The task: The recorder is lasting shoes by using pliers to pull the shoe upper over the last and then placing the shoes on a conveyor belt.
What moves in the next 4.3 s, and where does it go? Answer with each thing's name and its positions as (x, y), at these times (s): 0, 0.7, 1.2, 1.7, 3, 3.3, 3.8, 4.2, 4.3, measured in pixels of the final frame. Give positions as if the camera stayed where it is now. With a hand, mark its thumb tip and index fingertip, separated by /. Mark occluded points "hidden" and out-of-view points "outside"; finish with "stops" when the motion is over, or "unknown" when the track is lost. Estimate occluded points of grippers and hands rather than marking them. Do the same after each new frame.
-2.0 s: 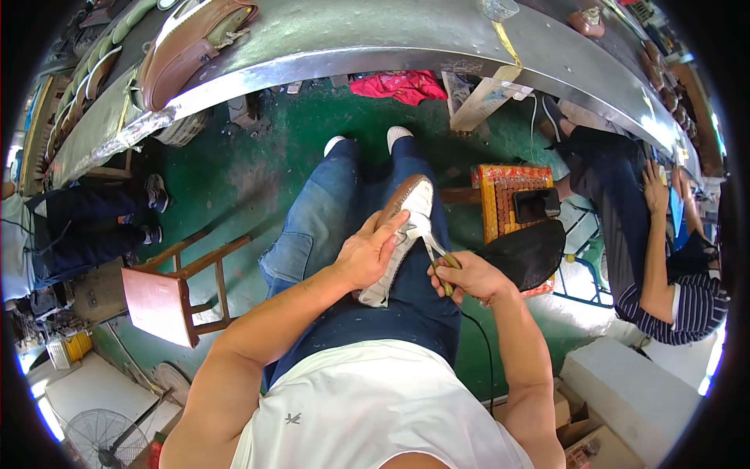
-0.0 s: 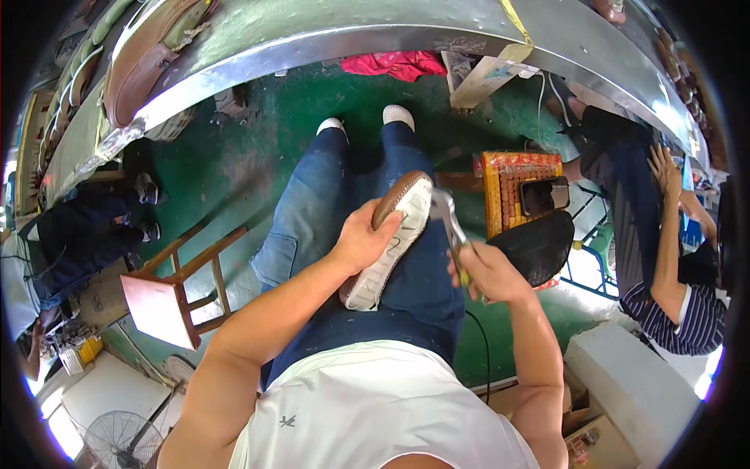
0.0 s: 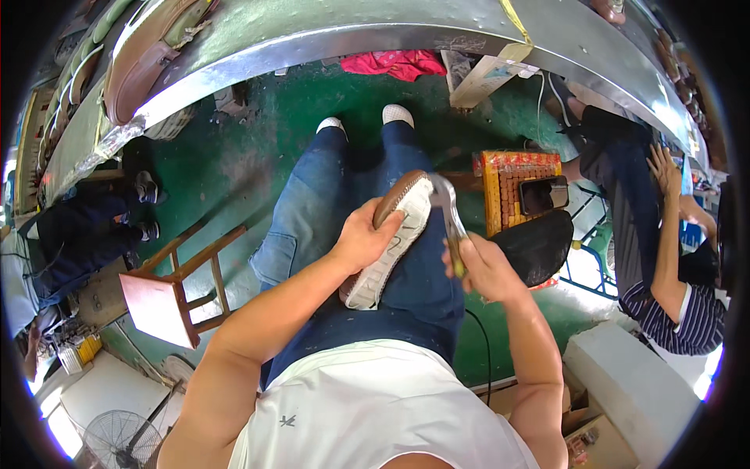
metal lasting pliers: (451, 220) (444, 228) (404, 286) (401, 307) (568, 27) (571, 31) (577, 43) (564, 29) (561, 23)
brown shoe on a last: (390, 240) (384, 243) (386, 243) (393, 241) outside outside stops
left hand: (400, 216)/(394, 206) (398, 221)/(397, 208) (399, 226)/(396, 205) (391, 256)/(377, 213) outside outside outside outside outside
right hand: (454, 249)/(445, 254) (442, 259)/(453, 269) (418, 306)/(425, 289) (417, 324)/(429, 309) (571, 42)/(586, 41) (573, 46)/(589, 45) (578, 56)/(591, 51) (568, 45)/(582, 42) (565, 39)/(580, 38)

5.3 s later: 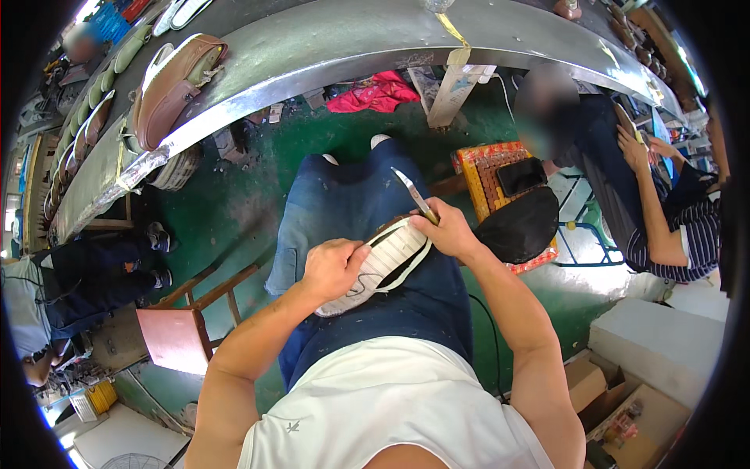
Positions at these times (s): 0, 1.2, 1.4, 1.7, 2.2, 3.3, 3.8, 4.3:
metal lasting pliers: (416, 197) (407, 221) (380, 248) (376, 248) (404, 251) (360, 237) (352, 221) (394, 230)
brown shoe on a last: (377, 264) (342, 251) (334, 257) (348, 258) (350, 257) (335, 256) (331, 257) (354, 244)
left hand: (366, 251)/(358, 249) (340, 247)/(317, 183) (336, 254)/(308, 189) (353, 261)/(328, 183) (349, 237)/(338, 188) (320, 221)/(313, 197) (319, 231)/(307, 195) (333, 261)/(328, 223)
right hand: (411, 221)/(421, 212) (410, 260)/(410, 245) (398, 284)/(401, 267) (397, 275)/(402, 250) (404, 286)/(400, 274) (382, 260)/(387, 250) (358, 248)/(376, 234) (386, 255)/(390, 246)

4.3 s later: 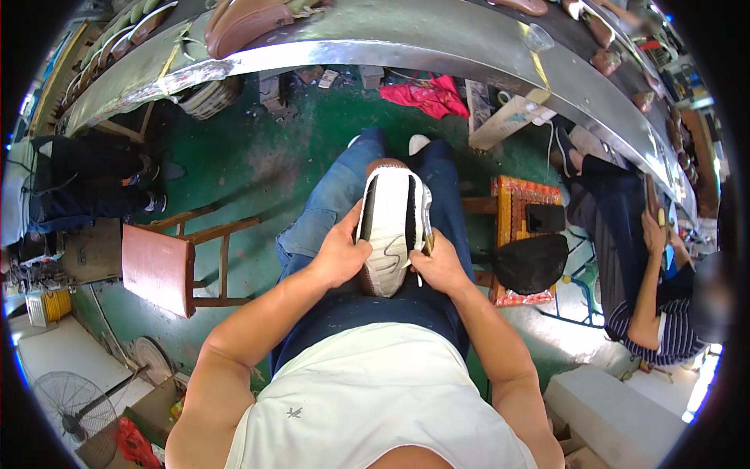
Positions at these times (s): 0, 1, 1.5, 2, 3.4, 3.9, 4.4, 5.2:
metal lasting pliers: (428, 229) (419, 254) (441, 227) (446, 201) (478, 241) (453, 245) (447, 227) (440, 240)
brown shoe on a last: (389, 229) (420, 221) (427, 221) (425, 223) (427, 204) (417, 221) (413, 228) (415, 219)
left hand: (365, 239)/(371, 200) (385, 206)/(392, 210) (408, 225)/(409, 202) (417, 237)/(426, 205) (394, 232)/(395, 175) (412, 177)/(423, 189) (400, 200)/(405, 196) (421, 193)/(414, 184)
right hand: (413, 250)/(417, 242) (427, 273)/(437, 266) (448, 248)/(455, 240) (450, 217)/(457, 219) (473, 260)/(464, 264) (460, 275)/(460, 266) (454, 250)/(463, 251) (432, 247)/(426, 254)

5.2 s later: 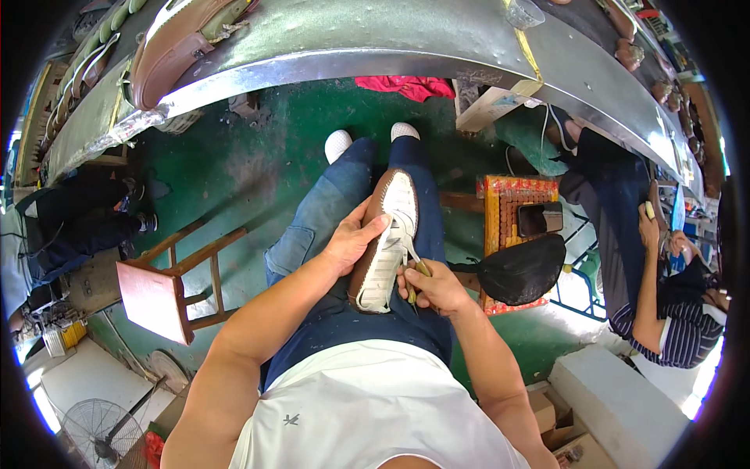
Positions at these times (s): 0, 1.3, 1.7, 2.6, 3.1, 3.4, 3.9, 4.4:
metal lasting pliers: (415, 260) (419, 278) (412, 285) (408, 296) (404, 302) (411, 306) (404, 279) (428, 259)
brown shoe on a last: (386, 240) (389, 250) (389, 246) (388, 250) (387, 246) (392, 248) (387, 243) (379, 2)
left hand: (387, 215)/(384, 197) (403, 239)/(391, 211) (395, 248)/(382, 206) (393, 254)/(376, 209) (391, 257)/(364, 212) (385, 279)/(361, 230) (382, 290)/(360, 235) (367, 17)/outside
right hand: (406, 270)/(400, 276) (431, 297)/(436, 297) (422, 306)/(438, 300) (417, 318)/(430, 312) (413, 325)/(429, 316) (421, 325)/(436, 321) (418, 300)/(429, 302) (435, 274)/(432, 286)

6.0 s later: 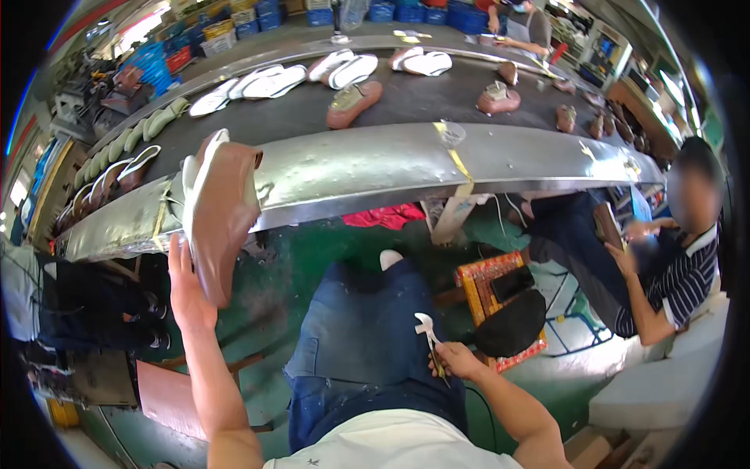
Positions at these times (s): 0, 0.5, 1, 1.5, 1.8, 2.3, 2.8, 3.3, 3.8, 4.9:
metal lasting pliers: (430, 337) (442, 333) (435, 331) (352, 302) (355, 304) (378, 350) (373, 328) (370, 334) (349, 319) (432, 351)
brown shoe on a last: (223, 215) (394, 339) (373, 330) (340, 355) (341, 356) (344, 356) (346, 350) (345, 348) (344, 347) (397, 343)
left hand: (198, 250)/(203, 228) (393, 348)/(375, 307) (380, 322)/(372, 277) (334, 356)/(325, 303) (338, 349)/(324, 304) (335, 338)/(325, 303) (332, 324)/(329, 300) (332, 324)/(328, 301) (329, 320)/(324, 296) (385, 377)/(374, 339)
right hand: (436, 341)/(429, 355) (448, 339)/(436, 354) (425, 365)/(433, 349) (345, 348)/(355, 322) (344, 344)/(356, 325) (386, 372)/(378, 369) (378, 348)/(384, 345) (390, 353)/(392, 337) (363, 337)/(370, 327) (445, 368)/(444, 360)

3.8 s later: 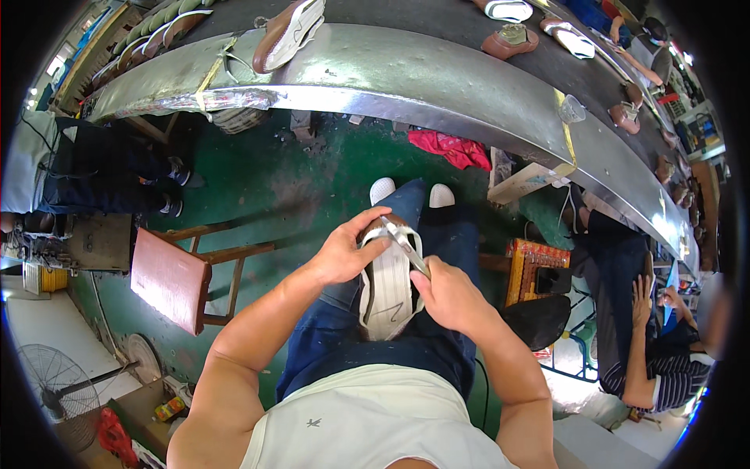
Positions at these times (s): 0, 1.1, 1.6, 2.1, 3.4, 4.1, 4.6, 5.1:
metal lasting pliers: (408, 250) (467, 316) (436, 317) (457, 299) (456, 291) (445, 303) (468, 306) (480, 305)
brown shoe on a last: (389, 279) (434, 291) (431, 291) (438, 288) (441, 291) (434, 291) (440, 284) (431, 285)
left hand: (384, 242)/(387, 212) (409, 322)/(412, 275) (403, 281)/(410, 277) (415, 287)/(417, 268) (422, 313)/(442, 291) (408, 310)/(403, 276) (404, 326)/(411, 273) (468, 241)/(456, 234)
right hand: (417, 277)/(426, 268) (471, 339)/(473, 330) (451, 339)/(455, 329) (466, 327)/(473, 299) (461, 308)/(470, 311) (444, 326)/(452, 326) (469, 327)/(468, 329) (473, 333)/(473, 325)

